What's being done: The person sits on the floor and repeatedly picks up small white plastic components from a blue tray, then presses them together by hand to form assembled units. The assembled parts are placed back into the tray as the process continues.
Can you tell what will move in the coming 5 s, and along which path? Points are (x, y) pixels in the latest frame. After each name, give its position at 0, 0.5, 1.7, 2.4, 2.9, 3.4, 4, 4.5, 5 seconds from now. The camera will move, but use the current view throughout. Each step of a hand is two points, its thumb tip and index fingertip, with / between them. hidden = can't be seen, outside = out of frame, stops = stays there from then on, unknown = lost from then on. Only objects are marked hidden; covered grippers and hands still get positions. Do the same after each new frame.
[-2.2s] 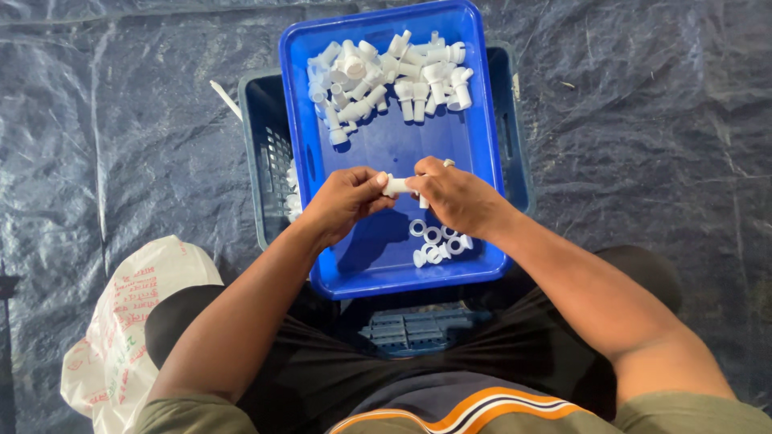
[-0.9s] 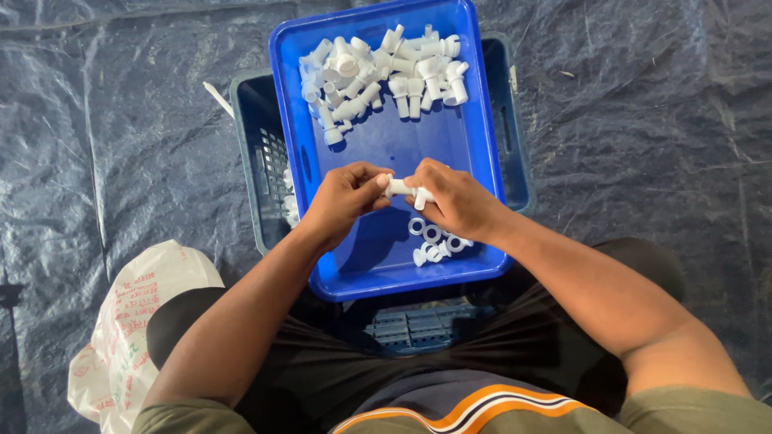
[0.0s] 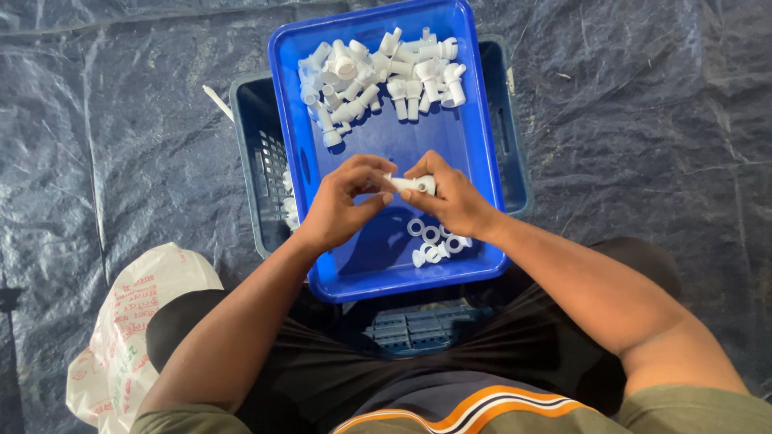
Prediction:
left hand: (385, 197)/(387, 178) (381, 174)/(386, 179) (382, 194)/(376, 168) (382, 173)/(388, 171) (404, 193)/(401, 176) (404, 190)/(404, 181) (401, 183)/(397, 186) (392, 169)/(399, 184) (403, 188)/(400, 182)
right hand: (404, 195)/(412, 181) (402, 193)/(412, 176) (400, 189)/(407, 167) (398, 195)/(406, 172) (413, 202)/(424, 181) (412, 206)/(421, 183) (406, 205)/(415, 185) (403, 206)/(413, 178) (415, 201)/(429, 176)

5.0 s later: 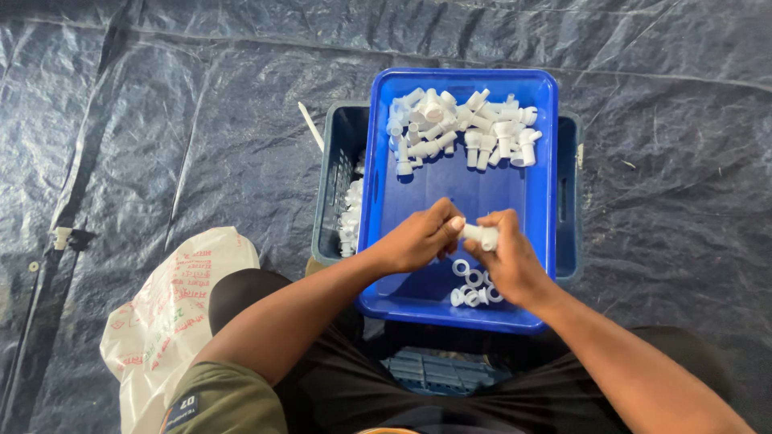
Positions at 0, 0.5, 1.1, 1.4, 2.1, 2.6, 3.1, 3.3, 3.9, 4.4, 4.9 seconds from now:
white plastic tap body: (479, 235) (479, 227) (349, 192) hidden hidden hidden hidden hidden hidden hidden hidden
white plastic tap body: (403, 159) (403, 159) (403, 159) (403, 159) (384, 173) (478, 228) (484, 226) (471, 222) (460, 222) (466, 224) (462, 233)
white plastic ring nut: (461, 268) (461, 268) (461, 268) (461, 268) (461, 268) (461, 268) (445, 244) (441, 221) (437, 221) (441, 220) (443, 224)
left hand: (461, 229)/(459, 223) (467, 242)/(462, 216) (356, 206)/(343, 183) (349, 209)/(328, 188) (401, 195)/(406, 190) (449, 238)/(451, 215) (444, 246)/(446, 236) (438, 221)/(445, 212) (430, 209)/(445, 217) (437, 219)/(444, 209) (438, 234)/(447, 215)
right hand: (469, 244)/(487, 224) (479, 231)/(478, 229) (482, 256)/(488, 221) (477, 258)/(479, 230) (471, 259)/(475, 228) (470, 236)/(478, 218) (476, 238)/(486, 215) (469, 236)/(480, 213) (469, 234)/(480, 218) (464, 234)/(481, 221) (468, 225)/(469, 228)

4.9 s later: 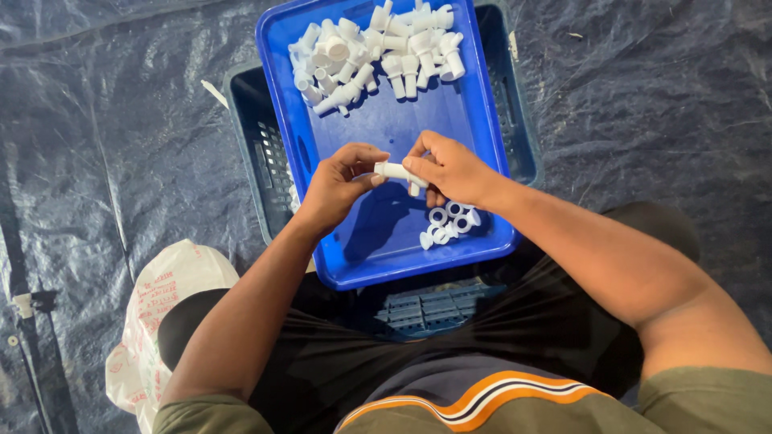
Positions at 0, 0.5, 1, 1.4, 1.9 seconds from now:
white plastic tap body: (403, 174) (402, 165) (407, 148) (443, 164) (454, 181)
white plastic ring nut: (380, 170) (373, 165) (378, 149) (415, 174) (424, 198)
left hand: (382, 182)/(385, 158) (377, 178)/(377, 151) (382, 149)/(376, 131) (418, 169)/(415, 150) (432, 187)/(424, 172)
right hand: (406, 163)/(411, 165) (412, 169)/(404, 156) (418, 153)/(416, 138) (455, 172)/(460, 152) (458, 188)/(459, 163)

